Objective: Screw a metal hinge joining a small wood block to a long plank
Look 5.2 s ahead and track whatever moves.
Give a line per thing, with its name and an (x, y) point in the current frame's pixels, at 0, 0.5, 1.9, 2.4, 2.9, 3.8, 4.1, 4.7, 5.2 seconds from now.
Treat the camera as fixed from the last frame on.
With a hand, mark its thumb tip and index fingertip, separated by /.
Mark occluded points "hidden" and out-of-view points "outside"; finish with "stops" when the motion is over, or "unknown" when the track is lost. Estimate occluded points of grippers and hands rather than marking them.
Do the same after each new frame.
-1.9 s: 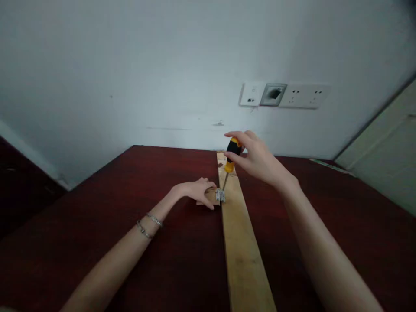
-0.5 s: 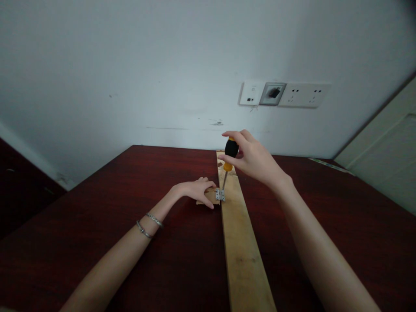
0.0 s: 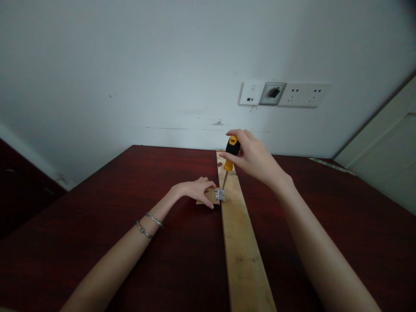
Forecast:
right hand: (224, 155)/(226, 136) (226, 154)/(226, 138) (233, 154)/(228, 134) (230, 157)/(224, 136) (230, 154)/(225, 137) (232, 155)/(225, 137) (228, 154)/(232, 141) (227, 152)/(232, 142) (227, 153)/(226, 140)

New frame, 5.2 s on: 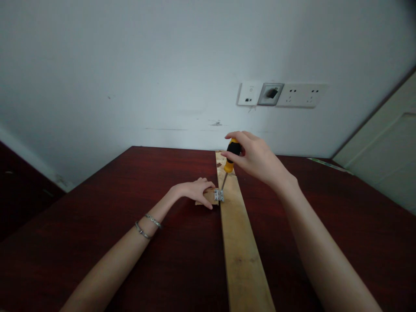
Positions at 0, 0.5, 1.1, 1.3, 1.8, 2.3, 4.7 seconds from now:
yellow and black screwdriver: (229, 166) (230, 165) (229, 165) (229, 165) (235, 159) (242, 155) (245, 157)
left hand: (213, 211)/(215, 191) (213, 212)/(216, 191) (213, 211)/(216, 190) (213, 211)/(216, 190) (212, 212)/(216, 190) (220, 190)/(220, 190) (178, 178)/(174, 179)
right hand: (226, 154)/(225, 141) (226, 155)/(227, 143) (229, 153)/(225, 141) (225, 155)/(225, 142) (238, 146)/(234, 131) (247, 141)/(243, 125) (248, 142)/(245, 127)

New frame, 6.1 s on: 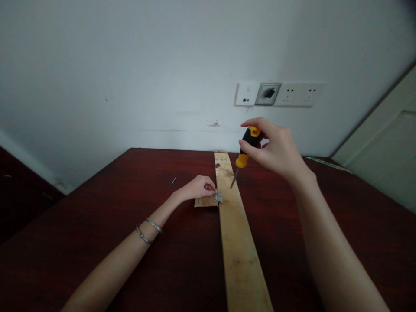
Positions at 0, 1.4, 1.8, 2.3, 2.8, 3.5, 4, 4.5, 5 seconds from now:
yellow and black screwdriver: (242, 159) (224, 169) (225, 168) (227, 168) (231, 161) (235, 161) (232, 163) (228, 167) (226, 168)
silver screw: (216, 192) (215, 194) (215, 194) (213, 187) (173, 175) (172, 183) stops
left hand: (213, 193)/(215, 192) (213, 194)/(216, 193) (214, 194)/(215, 193) (210, 186)/(211, 185) (172, 173)/(172, 174) (170, 181)/(169, 182) (204, 188)/(206, 189) (214, 200)/(217, 200) (214, 203)/(216, 202)
right hand: (244, 143)/(241, 128) (223, 155)/(221, 144) (224, 154)/(222, 143) (225, 155)/(223, 144) (234, 147)/(233, 134) (237, 147)/(236, 132) (232, 151)/(230, 137) (227, 154)/(225, 141) (225, 156)/(223, 143)

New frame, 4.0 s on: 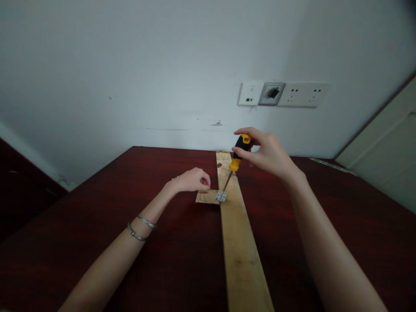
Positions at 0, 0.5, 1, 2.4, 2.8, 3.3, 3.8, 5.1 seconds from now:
yellow and black screwdriver: (235, 163) (231, 167) (229, 168) (234, 160) (236, 160) (238, 161) (249, 156) (259, 155)
small wood block: (207, 197) (207, 197) (207, 197) (207, 197) (207, 197) (207, 197) (209, 203) (145, 172)
silver screw: hidden (218, 197) (218, 198) (187, 174) (168, 182) stops
left hand: (206, 187)/(208, 188) (215, 200)/(219, 200) (216, 202)/(217, 202) (187, 174)/(186, 173) (166, 179)/(167, 180) (171, 178)/(169, 180) (209, 208)/(217, 188) (148, 175)/(146, 162)
right hand: (235, 150)/(234, 137) (230, 154)/(228, 140) (228, 155)/(226, 142) (237, 148)/(236, 133) (240, 147)/(239, 132) (241, 147)/(240, 132) (254, 140)/(253, 123) (264, 138)/(263, 120)

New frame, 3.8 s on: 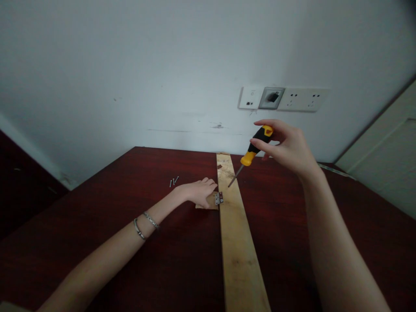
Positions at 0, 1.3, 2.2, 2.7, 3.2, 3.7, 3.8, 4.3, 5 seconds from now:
yellow and black screwdriver: (248, 158) (258, 157) (243, 165) (241, 167) (239, 169) (237, 169) (236, 168) (232, 171) (230, 172)
small wood block: (208, 202) (147, 171) stops
left hand: (209, 208)/(217, 189) (150, 174)/(148, 162) (220, 213)/(216, 195) (224, 211)/(217, 199) (218, 211)/(218, 198) (217, 208)/(219, 197) stops
right hand: (253, 142)/(253, 126) (262, 140)/(262, 123) (243, 151)/(239, 134) (241, 152)/(237, 136) (237, 154)/(234, 138) (236, 155)/(232, 140) (236, 155)/(232, 140) (229, 158)/(226, 143) (227, 160)/(224, 145)

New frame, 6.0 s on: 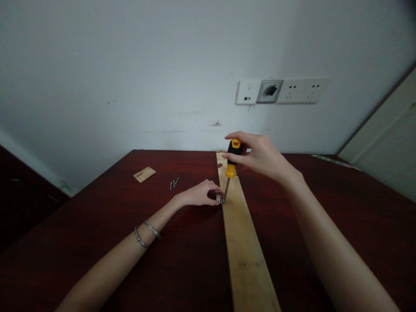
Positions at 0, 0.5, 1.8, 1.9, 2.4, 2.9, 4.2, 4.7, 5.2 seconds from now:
right hand: (225, 156)/(224, 141) (225, 156)/(224, 140) (226, 157)/(222, 139) (226, 157)/(222, 139) (223, 161)/(220, 146) (228, 160)/(221, 151) (227, 161)/(218, 141) stops

